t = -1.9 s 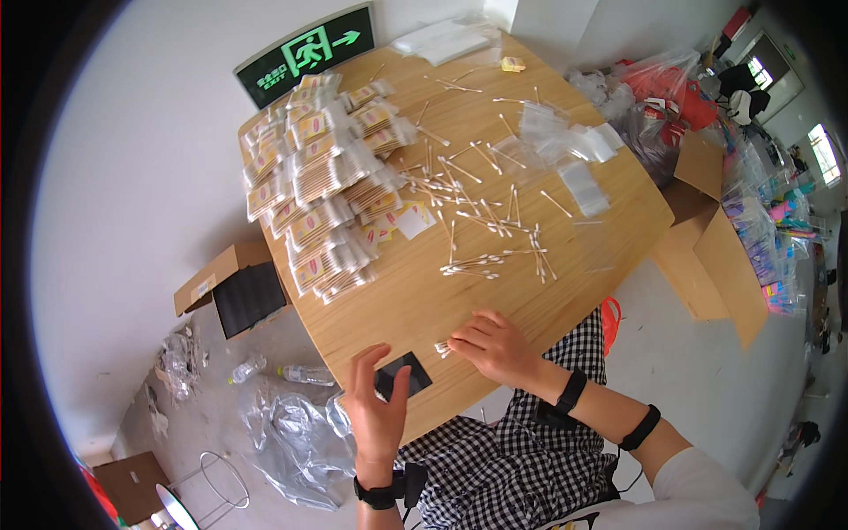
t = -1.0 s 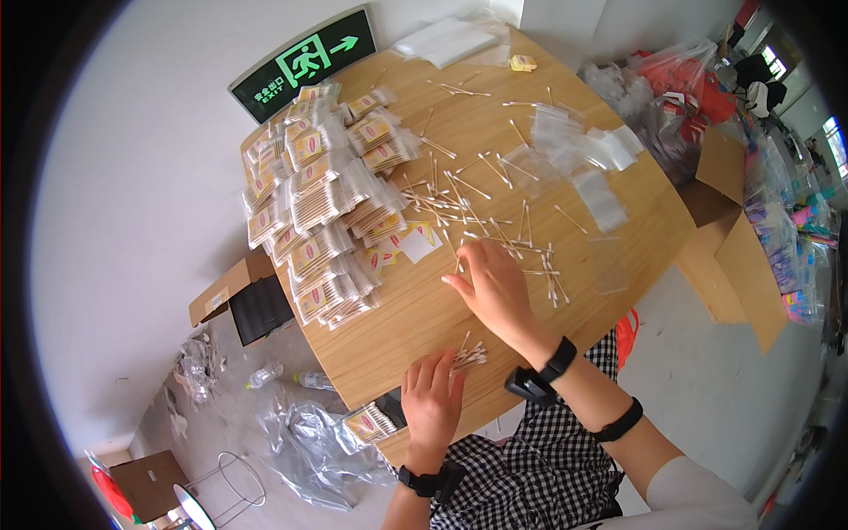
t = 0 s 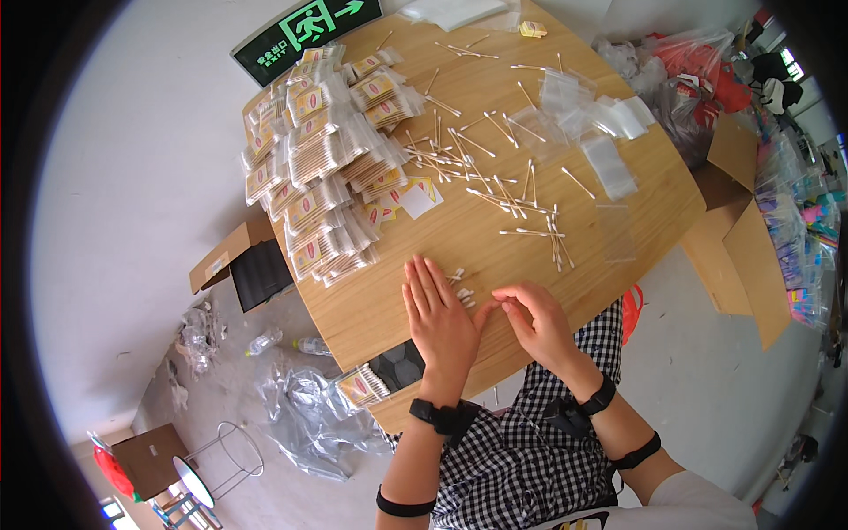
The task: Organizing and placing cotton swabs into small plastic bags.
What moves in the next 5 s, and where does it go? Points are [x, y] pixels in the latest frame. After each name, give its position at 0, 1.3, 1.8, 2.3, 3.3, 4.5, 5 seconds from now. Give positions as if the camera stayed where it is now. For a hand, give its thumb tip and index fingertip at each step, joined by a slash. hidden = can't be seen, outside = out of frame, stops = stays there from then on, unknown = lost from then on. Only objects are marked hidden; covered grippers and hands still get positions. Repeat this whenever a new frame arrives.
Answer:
bunch of cotton swabs: [450, 294] [459, 342] [460, 341] [456, 337] [460, 334] [462, 329] [454, 337]
left hand: [491, 298]/[425, 261] [514, 363]/[453, 323] [505, 348]/[451, 311] [501, 347]/[446, 311] [513, 355]/[454, 309] [500, 370]/[447, 320] [400, 376]/[379, 334]
right hand: [507, 303]/[499, 293] [499, 311]/[491, 297] [479, 324]/[473, 311] [484, 321]/[482, 318] [511, 325]/[505, 316] [488, 318]/[486, 305] [496, 329]/[492, 290]

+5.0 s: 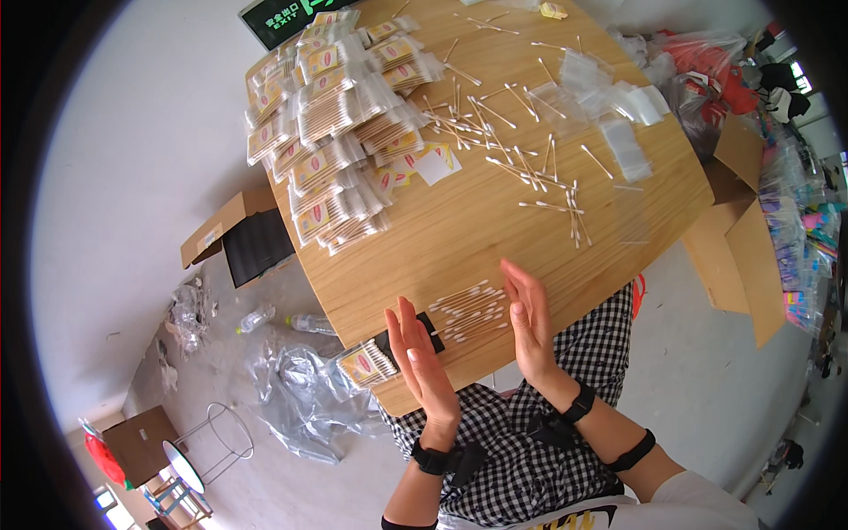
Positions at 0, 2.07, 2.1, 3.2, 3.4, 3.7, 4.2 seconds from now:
left hand: [412, 352]/[386, 308] [520, 375]/[483, 330] [520, 375]/[484, 330] [502, 364]/[443, 293] [492, 368]/[415, 306] [522, 351]/[462, 296] unknown
right hand: [514, 304]/[509, 264] [482, 319]/[480, 312] [481, 320]/[480, 312] [648, 308]/[649, 299] [582, 304]/[579, 293] [520, 314]/[513, 317] [514, 315]/[510, 322]

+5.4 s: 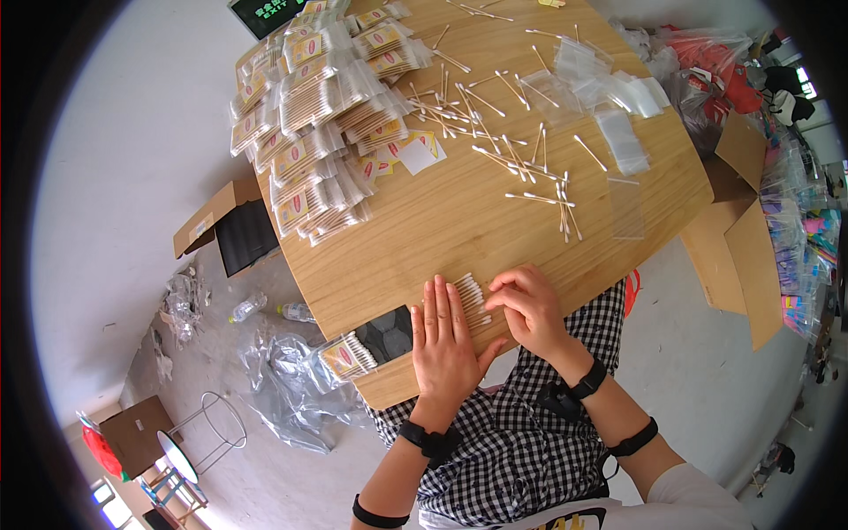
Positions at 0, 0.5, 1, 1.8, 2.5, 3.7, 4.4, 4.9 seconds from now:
wooden cotton swab: [531, 197] [531, 197] [531, 197] [531, 197] [531, 197] [531, 197] [531, 197] [510, 196]
right hand: [504, 301]/[494, 306] [504, 301]/[488, 300] [499, 296]/[485, 292] [498, 291]/[482, 285] [492, 287]/[482, 283] [516, 287]/[518, 285] [604, 260]/[607, 249] [535, 197]/[537, 196]

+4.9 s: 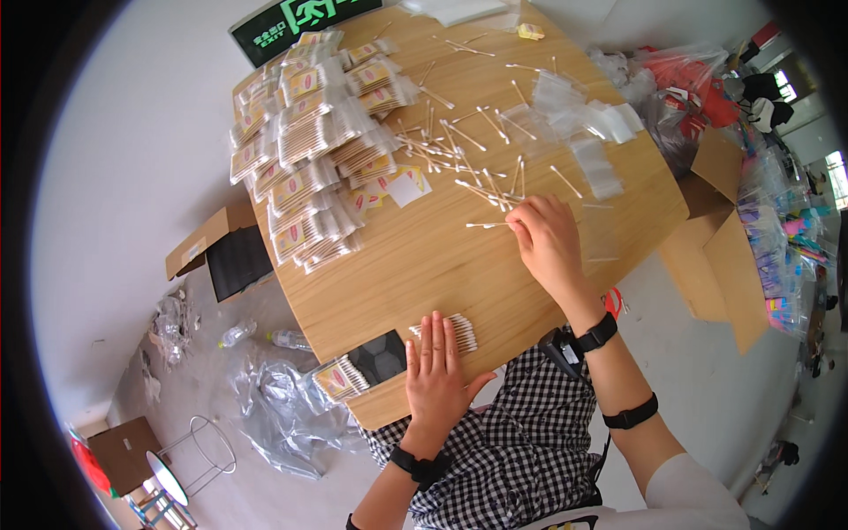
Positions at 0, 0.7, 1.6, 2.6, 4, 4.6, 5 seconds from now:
wooden cotton swab: [492, 225] [428, 300] [435, 306] hidden hidden hidden hidden
left hand: [494, 376]/[443, 322] [411, 318]/[403, 300] [417, 315]/[424, 310] [401, 330]/[412, 307] [461, 407]/[451, 409] [477, 410]/[461, 411] [481, 410]/[466, 399]
right hand: [515, 225]/[517, 224] [448, 299]/[440, 296] [449, 299]/[445, 298] [455, 300]/[441, 293] [478, 304]/[492, 258] [495, 277]/[497, 237] [474, 350]/[472, 346]

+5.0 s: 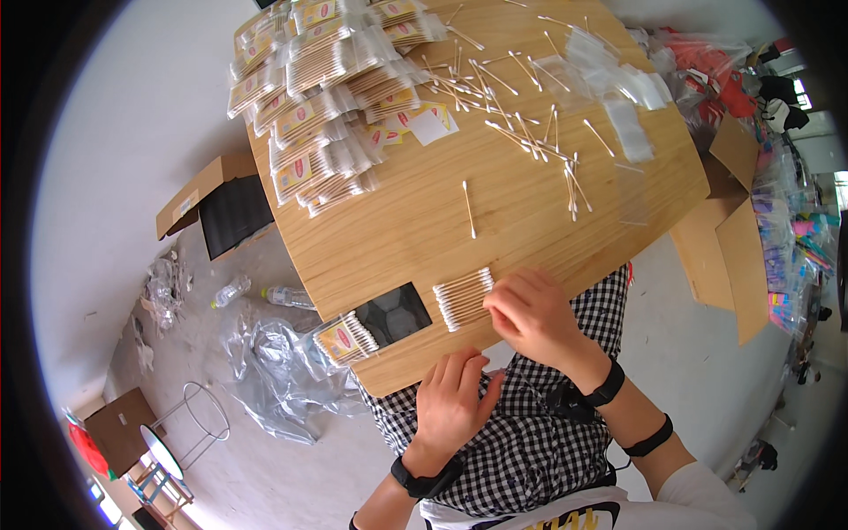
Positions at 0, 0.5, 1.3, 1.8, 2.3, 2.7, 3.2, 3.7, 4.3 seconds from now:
wooden cotton swab: [469, 209] [469, 209] [469, 209] [469, 209] [469, 209] [444, 223] hidden hidden hidden
wooden cotton swab: hidden hidden [617, 278] [628, 311] hidden hidden hidden hidden hidden
left hand: [499, 377]/[484, 364] [492, 369]/[476, 331] [490, 361]/[484, 326] [463, 358]/[479, 322] [455, 281]/[454, 241] [436, 241]/[429, 233] [416, 304]/[401, 258] [403, 331]/[388, 280] [435, 339]/[408, 288]
right hand: [496, 310]/[495, 306] [483, 319]/[487, 309] [628, 290]/[637, 290] [632, 323]/[635, 321] [630, 312]/[630, 307] [633, 290]/[637, 273] [515, 264]/[488, 226] [462, 262]/[468, 216] [444, 273]/[433, 224]

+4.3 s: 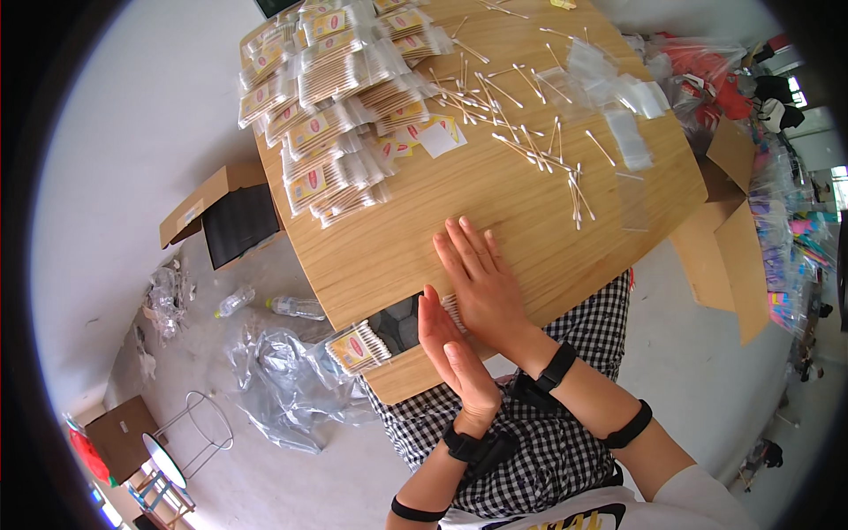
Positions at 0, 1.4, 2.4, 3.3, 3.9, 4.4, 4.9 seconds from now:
bunch of cotton swabs: [464, 307] [466, 307] [464, 308] [415, 319] [408, 319] [391, 331] [386, 334]
small plastic bag with yellow label: [355, 347] [355, 347] [355, 347] [355, 347] [371, 340] stops
left hand: [449, 346]/[420, 297] [514, 354]/[446, 298] [342, 359]/[316, 325] [360, 334]/[348, 291] [331, 312]/[340, 327] [329, 309]/[346, 322] [336, 312]/[345, 320]
right hand: [453, 281]/[443, 233] [454, 278]/[444, 232] [451, 281]/[437, 236] [396, 292]/[382, 248] [394, 292]/[374, 250] [376, 300]/[356, 259] [354, 317]/[337, 275]

